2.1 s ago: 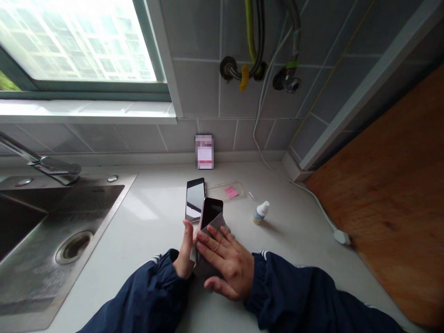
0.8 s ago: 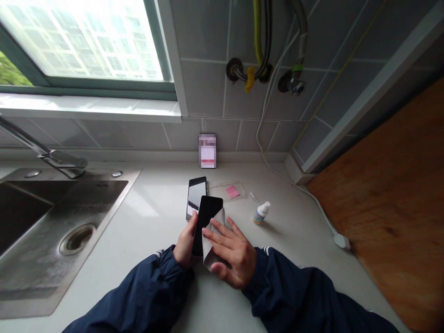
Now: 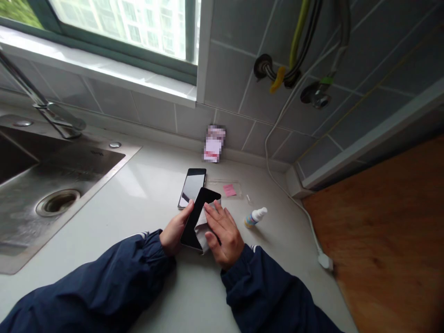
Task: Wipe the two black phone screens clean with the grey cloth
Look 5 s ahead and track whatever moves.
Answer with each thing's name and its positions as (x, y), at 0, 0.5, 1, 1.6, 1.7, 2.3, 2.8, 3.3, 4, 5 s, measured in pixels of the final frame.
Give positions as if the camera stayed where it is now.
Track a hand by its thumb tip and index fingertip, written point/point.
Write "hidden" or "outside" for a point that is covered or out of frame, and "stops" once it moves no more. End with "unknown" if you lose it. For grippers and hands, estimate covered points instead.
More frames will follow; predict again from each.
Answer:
black-screen phone with light rim: (201, 220) (200, 220) (199, 222) (200, 225) (198, 228) (199, 225) (198, 225) (197, 228) (196, 235) (201, 227)
right hand: (207, 234)/(203, 212) (207, 234)/(202, 213) (208, 233)/(201, 214) (209, 230)/(209, 205) (211, 227)/(214, 201) (199, 240)/(203, 209) (203, 233)/(205, 207) (201, 245)/(193, 224) (201, 240)/(203, 209) (187, 265)/(189, 225)

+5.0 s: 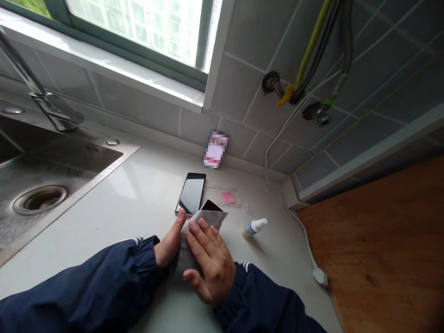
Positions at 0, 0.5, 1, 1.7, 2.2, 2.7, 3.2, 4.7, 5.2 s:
black-screen phone with light rim: (199, 236) (195, 243) (192, 245) (195, 226) (191, 225) (199, 228) (193, 235) stops
grey cloth: (200, 240) (207, 231) (206, 233) (194, 240) (189, 244) (194, 244) (208, 229) (211, 230) (213, 227)
left hand: (187, 207)/(212, 218) (194, 208)/(222, 218) (197, 211)/(225, 221) (179, 202)/(206, 216) (180, 203)/(209, 212) (184, 206)/(208, 228) (189, 206)/(216, 223) (189, 204)/(213, 216) (190, 205)/(207, 236)
right hand: (184, 278)/(187, 233) (199, 251)/(208, 214) (199, 251)/(210, 211) (166, 317)/(171, 252) outside/(164, 271) (174, 306)/(176, 246) (205, 253)/(214, 212) (212, 249)/(207, 221) (210, 246)/(212, 214)

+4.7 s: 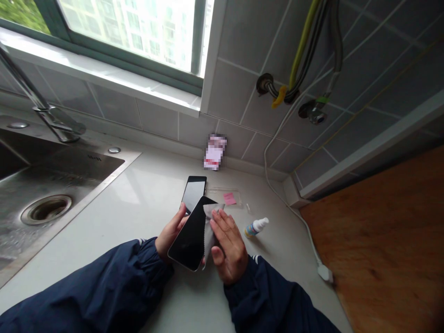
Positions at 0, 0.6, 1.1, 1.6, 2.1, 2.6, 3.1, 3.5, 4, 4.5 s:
black-screen phone with light rim: (195, 234) (195, 234) (194, 240) (194, 245) (200, 232) (198, 229) (197, 227) (197, 239) (198, 234) (196, 228)
grey cloth: (214, 231) (215, 229) (213, 234) (210, 234) (199, 242) (196, 243) (195, 241) (210, 230) (203, 238) (193, 244)
left hand: (191, 207)/(215, 218) (192, 208)/(209, 238) unknown
right hand: (216, 250)/(209, 223) (213, 247)/(213, 216) (208, 248)/(213, 215) (201, 256)/(205, 221) (183, 291)/(182, 250) (178, 308)/(175, 264) (181, 302)/(176, 263) (205, 250)/(211, 216) (185, 282)/(188, 237) (173, 327)/(171, 277)

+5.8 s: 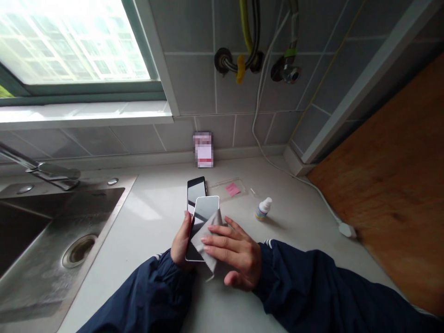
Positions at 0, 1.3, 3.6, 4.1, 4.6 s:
black-screen phone with light rim: (204, 228) (205, 228) hidden hidden (209, 240)
grey cloth: (210, 242) (216, 229) (214, 235) (217, 233) (220, 230)
right hand: (227, 289)/(204, 251) (219, 252)/(209, 222) (214, 260)/(202, 235) (214, 255)/(205, 228) (216, 248)/(215, 217)

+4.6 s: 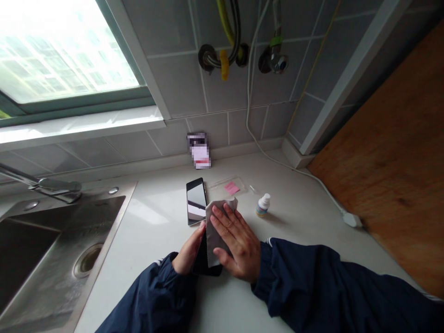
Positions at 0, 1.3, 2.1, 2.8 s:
black-screen phone with light rim: (210, 241) (206, 232) (205, 238) (200, 228)
grey cloth: (219, 230) (212, 249) (222, 229) (207, 245)
left hand: (207, 225)/(217, 216) (191, 214)/(214, 219) (190, 216)/(217, 216) (185, 216)/(213, 223)
right hand: (216, 249)/(213, 218) (221, 302)/(200, 266) (222, 242)/(217, 211) (208, 307)/(193, 260)

